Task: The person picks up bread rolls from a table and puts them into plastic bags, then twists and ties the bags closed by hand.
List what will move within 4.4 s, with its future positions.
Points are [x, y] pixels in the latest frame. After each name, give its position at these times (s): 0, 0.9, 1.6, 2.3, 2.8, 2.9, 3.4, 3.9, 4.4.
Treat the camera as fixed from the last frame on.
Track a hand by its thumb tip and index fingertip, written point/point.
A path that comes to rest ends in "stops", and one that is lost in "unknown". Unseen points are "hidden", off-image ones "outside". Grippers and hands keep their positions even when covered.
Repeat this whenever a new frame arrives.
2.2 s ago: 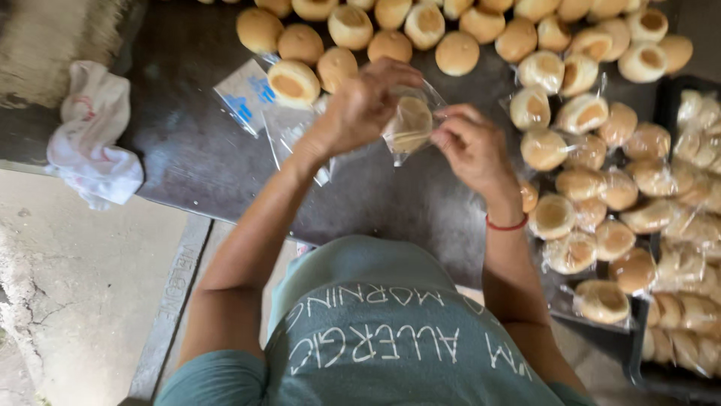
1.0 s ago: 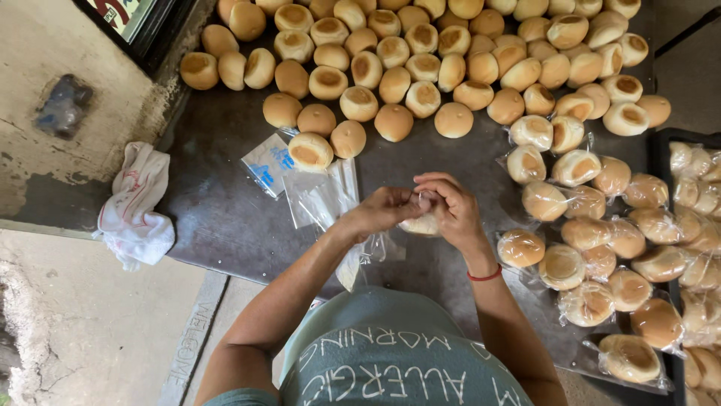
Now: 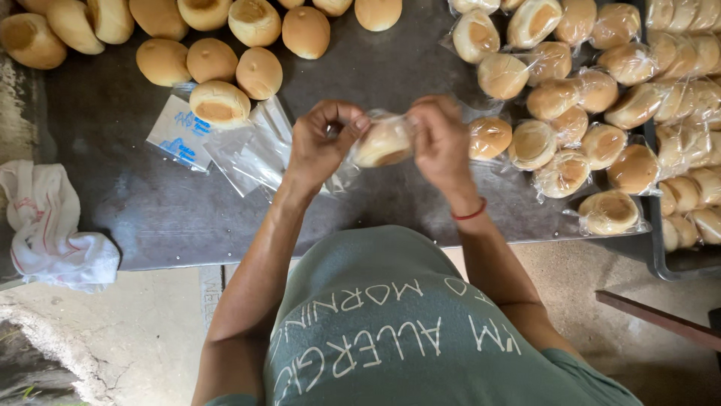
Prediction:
oval bread roll in clear bag: [383, 142] [621, 45] stops
pale bread roll: outside outside outside [375, 91] [345, 114] [318, 112] [367, 191] [325, 119] [343, 157]
clear plastic bag: [338, 175] [354, 96] [315, 88] [318, 84] [286, 111] [287, 107] [362, 180] [327, 120] [343, 156]
left hand: [361, 120]/[359, 112] [358, 103]/[359, 108] [310, 90]/[313, 70] [347, 115]/[335, 61] [349, 122]/[336, 89] [346, 132]/[327, 82] [338, 158]/[335, 141] [314, 101]/[306, 105] [334, 128]/[324, 119]
right hand: [425, 116]/[423, 113] [376, 108]/[391, 101] outside [364, 101]/[393, 45] [350, 131]/[344, 76] [357, 134]/[345, 89] [371, 142]/[372, 146] [352, 113]/[351, 109] [340, 106]/[334, 106]

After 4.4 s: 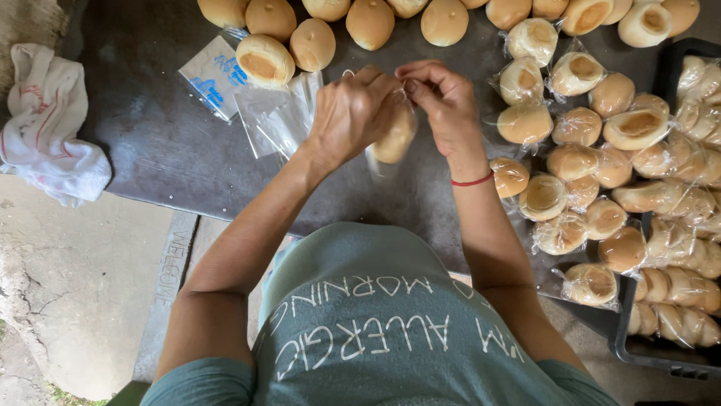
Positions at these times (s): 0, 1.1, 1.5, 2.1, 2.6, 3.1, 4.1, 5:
pale bread roll: [393, 133] [479, 135] [485, 132] stops
round golden bread roll: [444, 21] [444, 21] [444, 21] [444, 21] [422, 1] [394, 63] [432, 43] [388, 126]
clear plastic bag: [392, 133] [479, 138] [485, 132] stops
clear plastic bag: hidden [383, 123] [402, 113] [378, 73] [330, 55] [378, 36] [432, 39] [388, 123]
left hand: [400, 101]/[394, 90] [393, 97]/[392, 47] [378, 103]/[381, 83] [360, 66]/[355, 54] [351, 74]/[338, 39] [365, 86]/[380, 32] [405, 91]/[406, 85] [385, 138]/[385, 132]
right hand: [408, 85]/[403, 83] [462, 123]/[471, 107] [416, 100]/[418, 104] [427, 55]/[426, 55] [418, 5]/outside [383, 96]/[396, 36] [444, 100]/[442, 93] [394, 140]/[393, 133]

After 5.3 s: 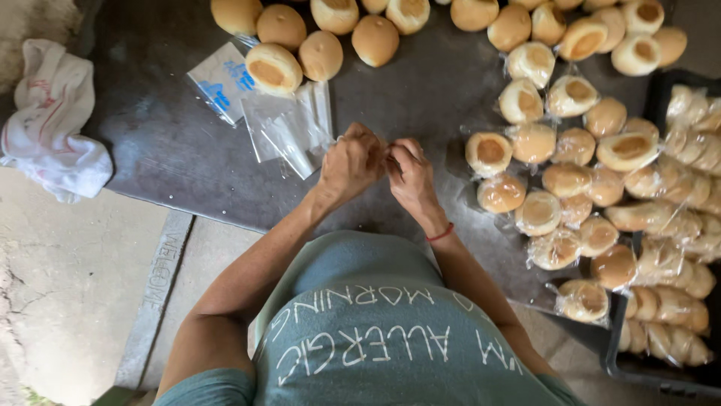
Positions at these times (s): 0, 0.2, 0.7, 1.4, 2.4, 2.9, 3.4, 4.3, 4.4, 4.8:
round golden bread roll: [383, 161] [382, 177] [386, 161] [589, 124] hidden hidden hidden hidden hidden hidden
clear plastic bag: [384, 158] [382, 174] [385, 159] [585, 125] hidden hidden hidden hidden hidden hidden
bunch of unwrapped bread rolls: hidden hidden hidden outside hidden [502, 26] [439, 58] [341, 106] [345, 123] [287, 107]
round bread roll in clear bag: hidden hidden hidden hidden hidden hidden [609, 134] [609, 134] [609, 134] [530, 111]
left hand: [386, 150]/[382, 147] [391, 151]/[383, 143] [394, 130]/[397, 135] [518, 65]/[523, 39] unknown
right hand: [388, 159]/[389, 150] [400, 155]/[399, 152] [401, 139]/[403, 129] [606, 115]/[609, 110] unknown

